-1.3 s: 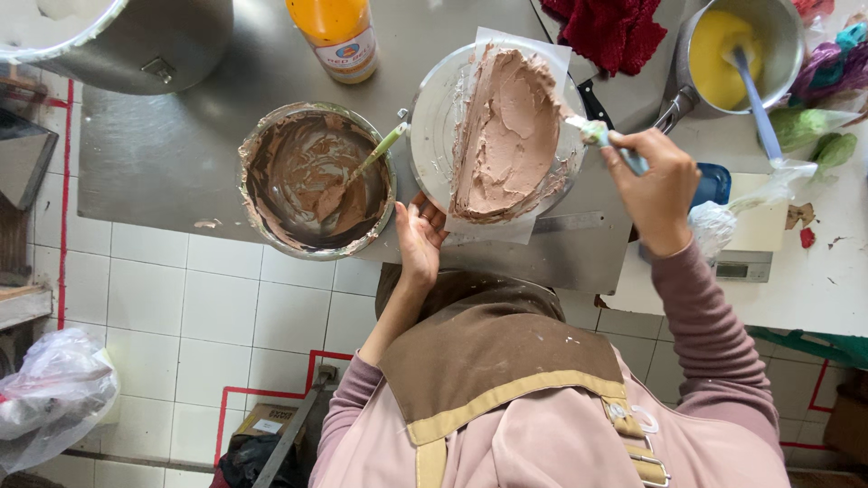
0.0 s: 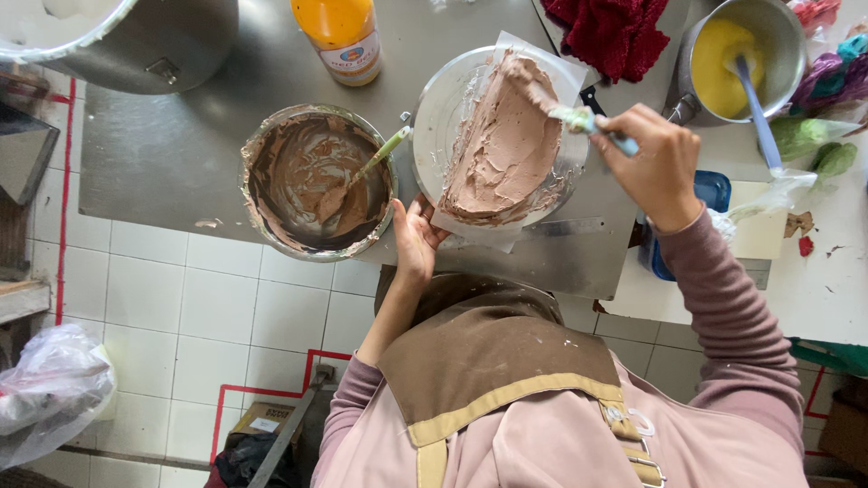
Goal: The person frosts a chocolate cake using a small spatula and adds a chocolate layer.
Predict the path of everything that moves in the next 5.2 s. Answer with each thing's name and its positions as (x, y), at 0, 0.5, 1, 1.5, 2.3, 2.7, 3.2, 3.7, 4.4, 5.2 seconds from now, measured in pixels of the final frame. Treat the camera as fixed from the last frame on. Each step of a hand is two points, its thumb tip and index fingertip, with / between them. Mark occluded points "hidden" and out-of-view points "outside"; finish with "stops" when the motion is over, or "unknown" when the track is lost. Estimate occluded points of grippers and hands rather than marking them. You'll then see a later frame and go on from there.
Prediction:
small offset spatula with light blue handle: (578, 119) (566, 159) (556, 164) (559, 150) (573, 143) (517, 214) (575, 133) (533, 193) (612, 105) (538, 214)
right hand: (592, 137)/(606, 130) (591, 177)/(598, 165) (573, 180)/(583, 171) (584, 173)/(595, 173) (591, 167)/(605, 165) (546, 236)/(549, 226) (591, 155)/(605, 156) (554, 214)/(561, 207) (635, 131)/(645, 121) (569, 234)/(570, 218)

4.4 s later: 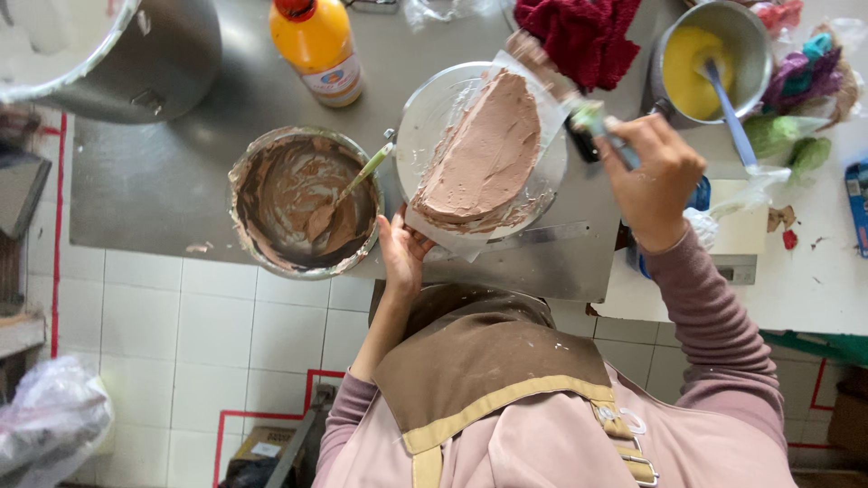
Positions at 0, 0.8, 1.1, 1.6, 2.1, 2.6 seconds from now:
small offset spatula with light blue handle: (586, 115) (523, 222) (558, 178) (568, 167) (507, 223) (514, 200)
right hand: (609, 139)/(618, 130) (554, 241)/(554, 225) (578, 192)/(587, 182) (584, 191)/(595, 183) (536, 239)/(541, 226) (532, 220)/(543, 217)

